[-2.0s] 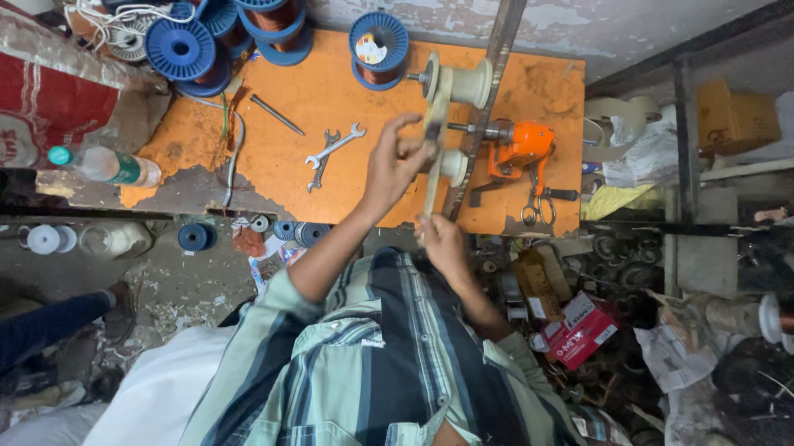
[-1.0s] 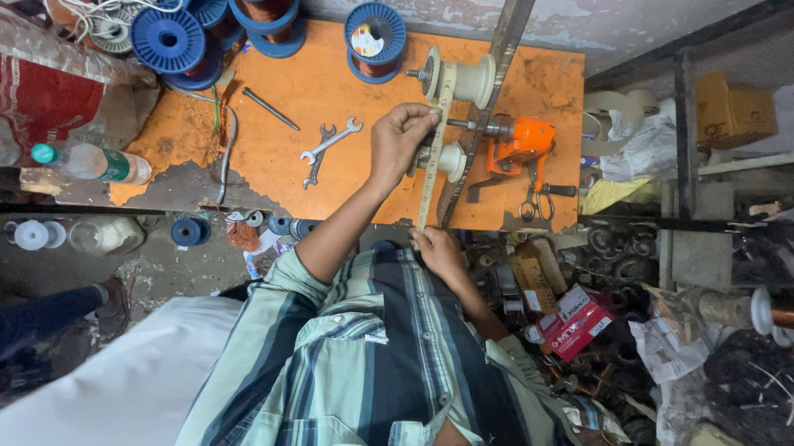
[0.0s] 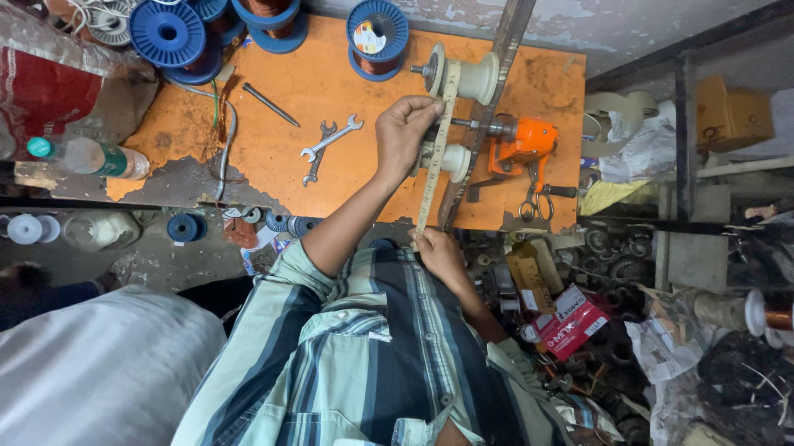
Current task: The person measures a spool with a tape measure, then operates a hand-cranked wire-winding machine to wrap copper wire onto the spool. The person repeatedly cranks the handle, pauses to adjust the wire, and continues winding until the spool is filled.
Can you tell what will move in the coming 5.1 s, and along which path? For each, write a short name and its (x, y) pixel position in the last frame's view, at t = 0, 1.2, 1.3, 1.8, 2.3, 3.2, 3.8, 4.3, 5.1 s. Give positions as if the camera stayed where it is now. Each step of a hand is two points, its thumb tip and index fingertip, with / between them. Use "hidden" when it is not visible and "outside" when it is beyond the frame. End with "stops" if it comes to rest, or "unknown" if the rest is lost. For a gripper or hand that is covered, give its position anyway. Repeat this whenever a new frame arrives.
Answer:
yellowish tape measure: (440, 139) (440, 128) (442, 125) (442, 122) (442, 121) (433, 123) stops
shiny silver wrench: (331, 139) (331, 139) (331, 139) (331, 139) (331, 139) (331, 139) (330, 132) (333, 119) (378, 131)
cream plastic spool: (452, 160) (445, 155) (443, 156) (443, 155) (443, 151) (443, 151) (435, 154) (427, 151) (423, 151)
left hand: (438, 107)/(437, 104) (436, 102)/(436, 97) (436, 102)/(436, 97) (435, 100)/(434, 96) (435, 98)/(434, 94) (403, 142)/(403, 150) (347, 120)/(346, 116) (323, 129)/(318, 135) (394, 144)/(386, 131)
right hand: (414, 233)/(411, 231) (458, 142)/(458, 125) (457, 142)/(458, 124) (459, 143)/(457, 127) (440, 153)/(453, 129) (447, 148)/(456, 132) (450, 150)/(460, 133) (442, 146)/(456, 125) (439, 149)/(456, 125)

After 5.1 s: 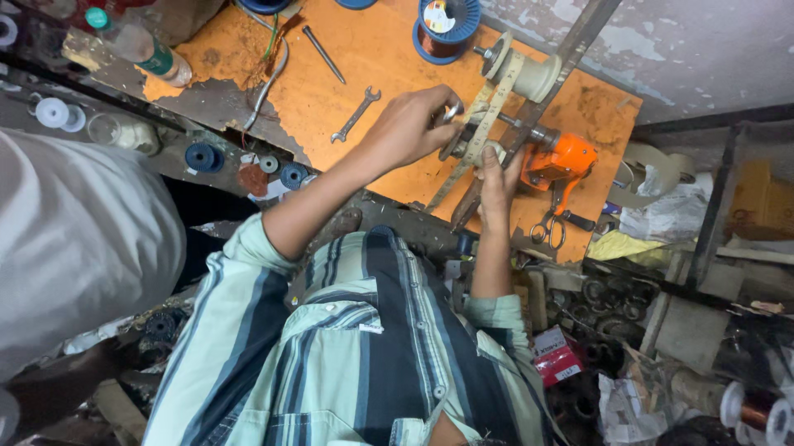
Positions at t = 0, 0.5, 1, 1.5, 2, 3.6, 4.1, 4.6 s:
yellowish tape measure: (485, 126) (485, 126) (485, 126) (485, 126) (485, 126) (506, 122) (430, 66) outside
shiny silver wrench: (447, 114) (388, 123) (423, 126) (435, 153) (453, 96) (368, 98) stops
cream plastic spool: (475, 147) (476, 150) (471, 147) (472, 145) (481, 150) (487, 153) (488, 156) (498, 170)
left hand: (454, 132)/(450, 117) (366, 96)/(379, 97) (411, 133)/(414, 128) (416, 207)/(420, 171) (443, 64)/(438, 59) (461, 204)/(473, 172) unknown
right hand: (489, 150)/(511, 132) (489, 147)/(508, 129) (486, 150)/(509, 131) (489, 146)/(504, 129) (500, 146)/(510, 134) (513, 165)/(529, 140) (512, 161)/(521, 146) (507, 207)/(561, 179)

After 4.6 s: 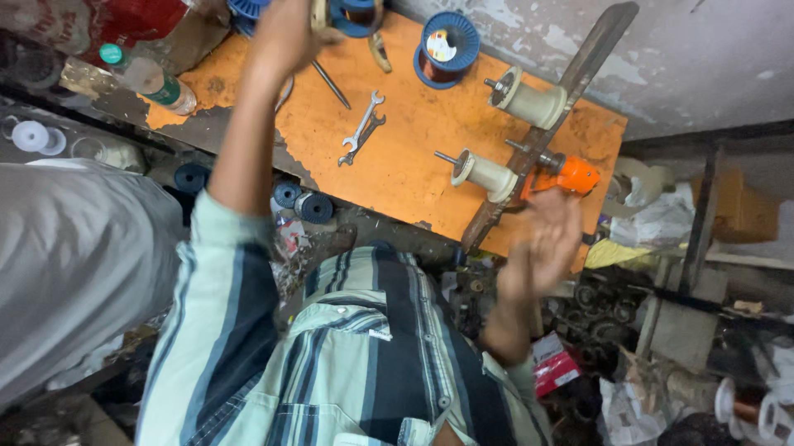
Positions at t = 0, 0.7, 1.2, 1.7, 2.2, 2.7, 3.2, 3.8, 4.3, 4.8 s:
yellowish tape measure: (347, 25) (370, 78) stops
orange hand-cranked winding machine: (564, 171) (564, 171) (564, 171) (564, 171) (564, 171) (564, 171) (564, 171) (570, 155) (585, 208) (557, 168)
cream plastic spool: (485, 176) (485, 176) (485, 176) (485, 176) (485, 176) (485, 176) (477, 159) (470, 145) (470, 156) (470, 166)
thin copper wire: hidden (469, 245) (461, 228) (464, 220) (464, 219) (462, 185) (435, 206) (414, 237) (423, 223) (427, 213)
left hand: (344, 33)/(318, 1) (424, 204)/(438, 189) (452, 171)/(458, 168) (453, 170)/(456, 172) (459, 189)/(459, 192) (453, 172)/(459, 173) (425, 226)/(437, 208) (398, 248)/(408, 243) (408, 241)/(418, 233) (414, 230)/(423, 221)
right hand: (509, 224)/(560, 199) (477, 258)/(475, 253) (470, 240)/(468, 232) (466, 239)/(464, 231) (466, 232)/(463, 224) (500, 209)/(505, 177) (431, 268)/(426, 260) (570, 219)/(576, 205) (616, 184)/(629, 186) (628, 134)/(637, 142)

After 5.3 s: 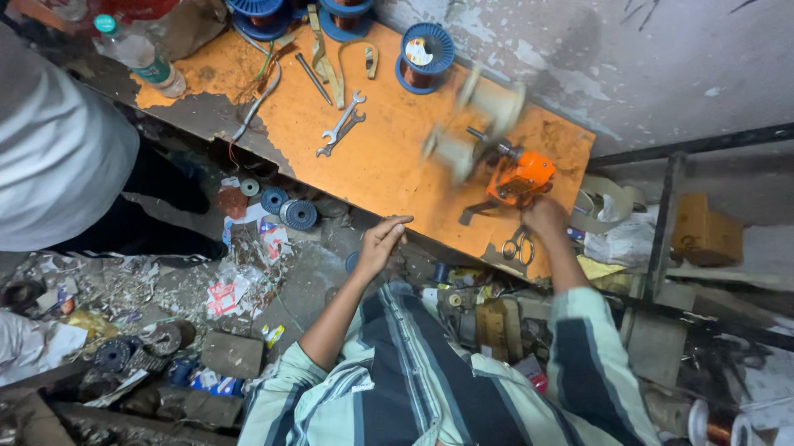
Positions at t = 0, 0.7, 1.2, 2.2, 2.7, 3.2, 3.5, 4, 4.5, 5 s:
right hand: (522, 198)/(530, 203) (578, 156)/(578, 150) (585, 240)/(576, 222) (566, 156)/(572, 151) (605, 187)/(605, 173) (579, 239)/(566, 228) (542, 174)/(545, 163) (593, 174)/(597, 156) (617, 205)/(615, 189) (573, 243)/(572, 227)

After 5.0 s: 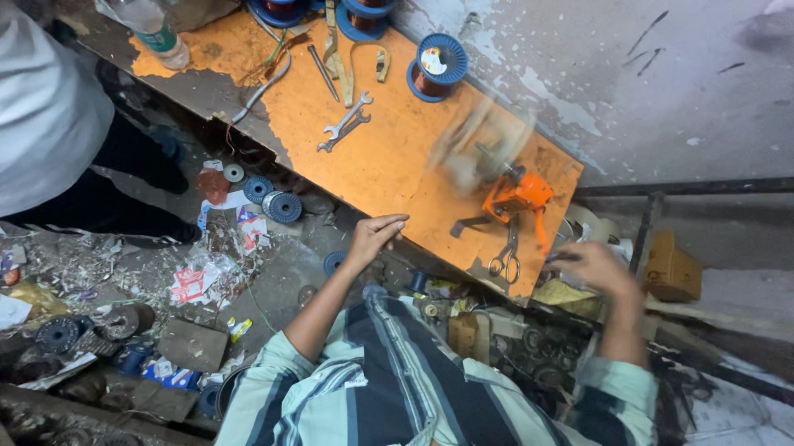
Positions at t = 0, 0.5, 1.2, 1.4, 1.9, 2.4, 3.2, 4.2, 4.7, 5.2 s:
right hand: (555, 265)/(555, 250) (515, 259)/(522, 243) (553, 269)/(551, 251) (591, 201)/(598, 186) (584, 250)/(585, 233) (534, 270)/(540, 259) (596, 223)/(602, 205) (515, 256)/(521, 244) (541, 211)/(539, 196) (583, 205)/(596, 186)

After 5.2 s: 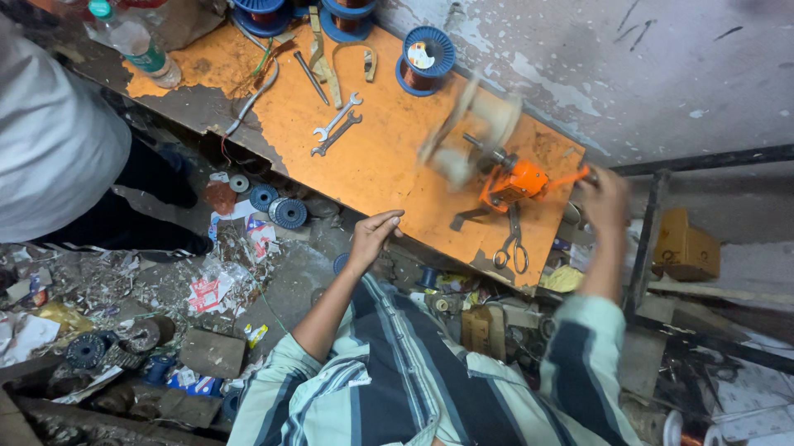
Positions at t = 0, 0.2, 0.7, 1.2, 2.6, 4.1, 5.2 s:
right hand: (579, 186)/(591, 166) (526, 184)/(528, 180) (579, 198)/(584, 189) (517, 207)/(525, 196) (557, 246)/(553, 225) (577, 209)/(577, 197) (545, 178)/(550, 167)

